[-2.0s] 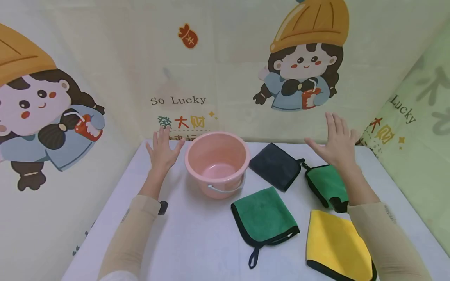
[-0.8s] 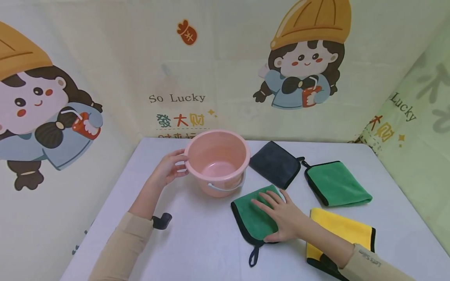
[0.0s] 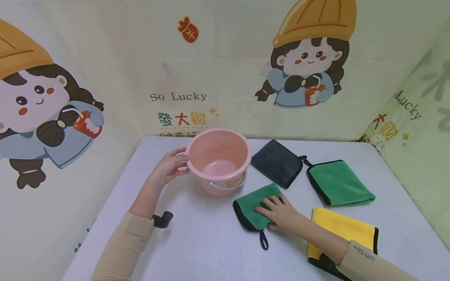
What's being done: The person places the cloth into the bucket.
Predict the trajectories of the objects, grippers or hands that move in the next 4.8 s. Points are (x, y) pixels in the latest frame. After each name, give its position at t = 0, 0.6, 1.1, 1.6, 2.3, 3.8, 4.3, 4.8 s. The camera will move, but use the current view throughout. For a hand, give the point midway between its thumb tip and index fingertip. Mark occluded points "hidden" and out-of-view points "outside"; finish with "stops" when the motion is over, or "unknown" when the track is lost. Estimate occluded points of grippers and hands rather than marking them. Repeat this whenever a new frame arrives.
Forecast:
green cloth with black trim: (260, 208) (264, 201) (271, 186) (267, 158) (231, 142) (218, 154) (220, 157) (221, 159)
right hand: (262, 221) (264, 212) (270, 194) (271, 164) (235, 144) (211, 158) (211, 164) (212, 166)

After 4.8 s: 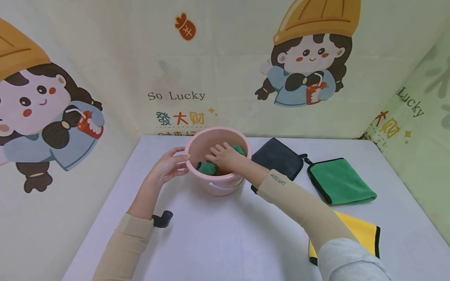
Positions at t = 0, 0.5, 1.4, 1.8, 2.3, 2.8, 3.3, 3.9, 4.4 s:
dark gray cloth: (278, 159) (278, 159) (278, 159) (278, 159) (278, 159) (274, 159) (275, 158) (275, 158) (270, 140)
right hand: (212, 168) (210, 168) (255, 124) (266, 143) (267, 157) (266, 159) (268, 157) (270, 153) (267, 136)

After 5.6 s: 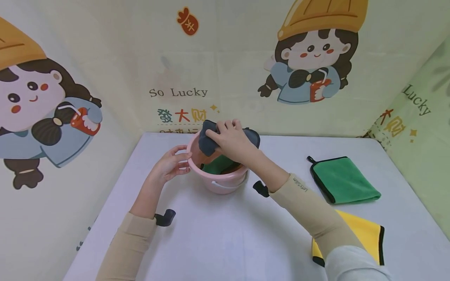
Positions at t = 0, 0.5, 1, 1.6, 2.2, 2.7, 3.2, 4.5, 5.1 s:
dark gray cloth: (227, 139) (221, 145) (221, 151) (222, 153) (223, 154) stops
right hand: (210, 143) (202, 153) (203, 156) (204, 160) (208, 164) (207, 165) (226, 148) (322, 224) (329, 237)

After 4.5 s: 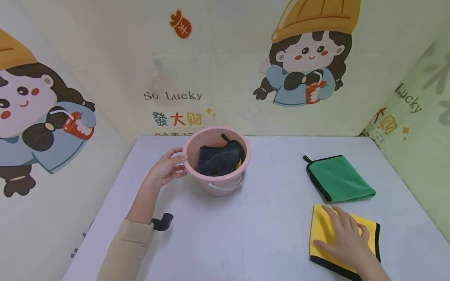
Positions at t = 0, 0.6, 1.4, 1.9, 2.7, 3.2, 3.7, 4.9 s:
yellow cloth with black trim: (344, 241) (344, 241) (346, 236) (348, 231) (323, 181) (288, 152) (251, 141) (220, 146)
right hand: (319, 227) (326, 240) (328, 234) (331, 226) (304, 182) (268, 156) (231, 150) (198, 159)

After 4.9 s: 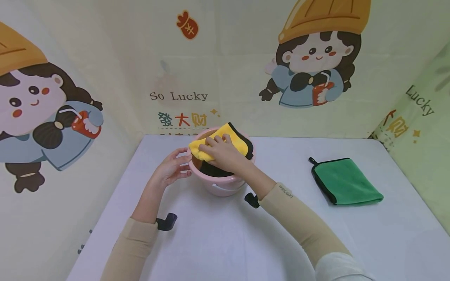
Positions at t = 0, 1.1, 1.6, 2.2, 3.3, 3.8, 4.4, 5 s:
yellow cloth with black trim: (223, 145) (224, 154) (223, 153) (219, 153) stops
right hand: (201, 158) (202, 171) (202, 173) (230, 144) (328, 170) (332, 181) (338, 181) (338, 178)

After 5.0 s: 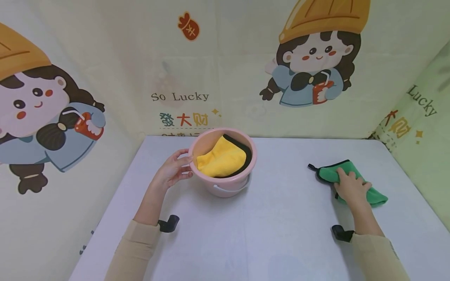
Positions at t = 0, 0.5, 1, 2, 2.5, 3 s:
green cloth with black trim: (350, 182) (339, 167) (309, 147) (245, 136) (229, 140) (223, 144)
right hand: (339, 178) (331, 162) (301, 147) (234, 140) (215, 147) (207, 153)

